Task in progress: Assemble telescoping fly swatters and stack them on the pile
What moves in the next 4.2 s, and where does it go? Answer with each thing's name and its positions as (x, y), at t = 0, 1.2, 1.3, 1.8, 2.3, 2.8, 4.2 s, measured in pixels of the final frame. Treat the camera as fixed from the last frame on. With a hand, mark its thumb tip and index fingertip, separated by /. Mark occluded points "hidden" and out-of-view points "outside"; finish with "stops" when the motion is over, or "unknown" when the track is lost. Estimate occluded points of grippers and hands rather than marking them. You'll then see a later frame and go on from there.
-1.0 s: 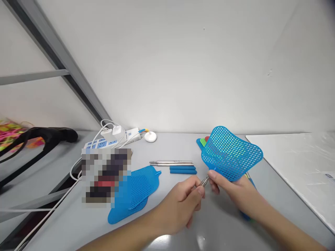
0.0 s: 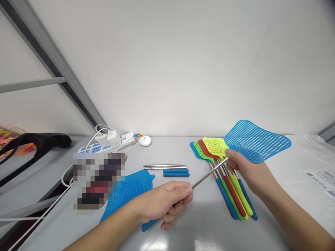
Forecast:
blue telescoping fly swatter: (220, 165) (231, 149) (236, 146) (250, 164) (237, 154) (229, 149) (240, 148)
left hand: (192, 187)/(186, 205) (173, 172)/(166, 180) (165, 165)/(158, 174) (180, 172)/(167, 172) (149, 149)/(139, 159) (130, 141)/(128, 153) (169, 163)/(157, 166)
right hand: (223, 151)/(234, 167) (244, 136)/(261, 153) (254, 132)/(272, 149) (213, 156)/(220, 178) (231, 144)/(244, 165) (236, 139)/(248, 159) (240, 142)/(255, 157)

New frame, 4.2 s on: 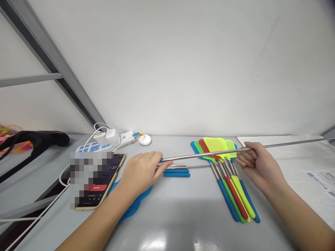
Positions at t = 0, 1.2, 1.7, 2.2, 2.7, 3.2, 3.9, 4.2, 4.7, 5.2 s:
blue telescoping fly swatter: (243, 149) (250, 163) (251, 162) (247, 159) (239, 150) (241, 153) (249, 163) (248, 165) (246, 169) (218, 155)
left hand: (170, 163)/(158, 166) (183, 175)/(172, 175) (174, 166)/(163, 174) (152, 150)/(140, 164) (146, 146)/(137, 159) (147, 148)/(139, 163) (169, 163)/(159, 178) (181, 173)/(173, 184) (166, 160)/(158, 174) (146, 145)/(141, 158)
right hand: (243, 143)/(259, 158) (227, 154)/(233, 172) (221, 154)/(231, 175) (226, 151)/(238, 169) (240, 141)/(254, 159) (238, 143)/(249, 158) (222, 153)/(228, 170) (215, 157)/(221, 175) (220, 157)/(229, 178) (238, 145)/(244, 166)

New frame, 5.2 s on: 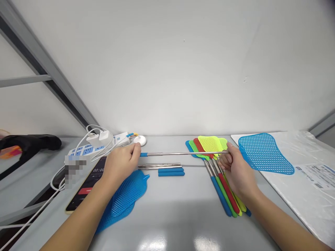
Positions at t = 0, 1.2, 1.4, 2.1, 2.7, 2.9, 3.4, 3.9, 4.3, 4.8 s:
blue telescoping fly swatter: (209, 153) (209, 175) (206, 174) (203, 173) (192, 157) (192, 154) (171, 175) (200, 171) (220, 167) (218, 165)
left hand: (139, 146)/(135, 159) (188, 188)/(176, 194) (189, 186)/(176, 201) (190, 186)/(186, 214) (189, 184)/(195, 207) (173, 178)/(178, 180) (161, 156)/(171, 158) (171, 170)/(182, 169) (188, 209)/(195, 196) (180, 190)/(179, 196)
right hand: (228, 142)/(234, 162) (211, 161)/(188, 162) (208, 161)/(188, 163) (202, 159)/(184, 168) (190, 175)/(186, 186) (193, 171)/(197, 185) (183, 185)/(183, 203) (220, 206)/(214, 192) (231, 179)/(230, 177) (229, 184)/(228, 176)

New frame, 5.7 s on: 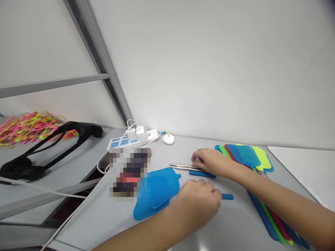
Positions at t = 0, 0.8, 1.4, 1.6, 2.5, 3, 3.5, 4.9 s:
blue handle grip: (220, 197) (216, 188) (223, 194) (222, 194) (230, 201) (232, 201) (234, 201) hidden
telescoping metal rod: (189, 167) (280, 152) hidden hidden (266, 200) (283, 191) hidden hidden
left hand: (215, 202)/(212, 200) (226, 194)/(227, 184) (231, 201)/(231, 199) (230, 198)/(232, 196) (231, 205)/(232, 171) (234, 162)/(244, 184) (220, 150)/(236, 177) (237, 178)/(239, 196)
right hand: (194, 163)/(195, 163) (246, 159)/(246, 159) (274, 187)/(276, 186) (271, 190)/(273, 187) (232, 199)/(229, 202) (219, 201)/(219, 206) (224, 207)/(225, 221) unknown

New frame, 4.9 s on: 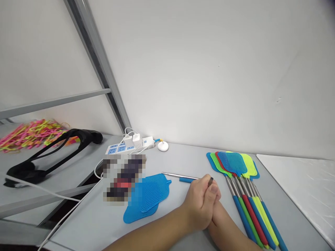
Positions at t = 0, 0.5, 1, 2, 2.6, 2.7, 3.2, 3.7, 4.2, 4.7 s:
blue handle grip: hidden hidden (205, 187) (215, 177) (238, 192) (244, 186) (243, 184) (247, 181) stops
telescoping metal rod: hidden hidden (188, 169) (195, 169) (220, 208) (221, 195) (219, 190) (221, 185) stops
blue mesh swatter head: (154, 192) (154, 192) (154, 192) (154, 192) (149, 191) (149, 191) (152, 191) (162, 190) (156, 202) (169, 222)
left hand: (214, 182)/(216, 199) (215, 185)/(218, 203) (181, 154)/(191, 166) (184, 159)/(189, 176) (202, 215)/(190, 206) (181, 200)/(175, 194) (174, 193)/(173, 188) (197, 207)/(191, 205) (174, 212)/(179, 187) (196, 212)/(185, 203)

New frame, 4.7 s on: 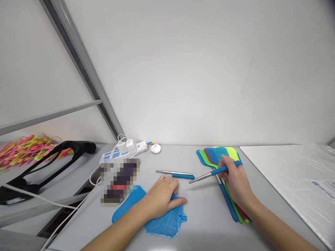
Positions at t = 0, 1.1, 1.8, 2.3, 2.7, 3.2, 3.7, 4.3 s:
blue handle grip: (226, 168) (231, 166) (231, 171) (233, 168) (234, 175) (231, 177) (225, 171) (226, 163)
telescoping metal rod: (207, 175) (212, 174) (208, 174) (211, 176) (210, 180) (209, 183) (204, 177) (208, 163)
blue mesh swatter head: (164, 218) (176, 193) (173, 188) (177, 193) (175, 190) (172, 198) (171, 184) (175, 159)
left hand: (186, 202)/(176, 196) (183, 166)/(172, 178) (180, 164)/(169, 174) (183, 167)/(172, 178) (182, 169)/(171, 180) (184, 169)/(172, 180) (178, 166)/(169, 178) (174, 156)/(176, 155)
right hand: (223, 156)/(228, 171) (228, 153)/(233, 170) (224, 160)/(230, 175) (221, 160)/(221, 164) (223, 184)/(223, 185) (223, 188)/(219, 189) (211, 172)/(207, 176) (221, 157)/(213, 159)

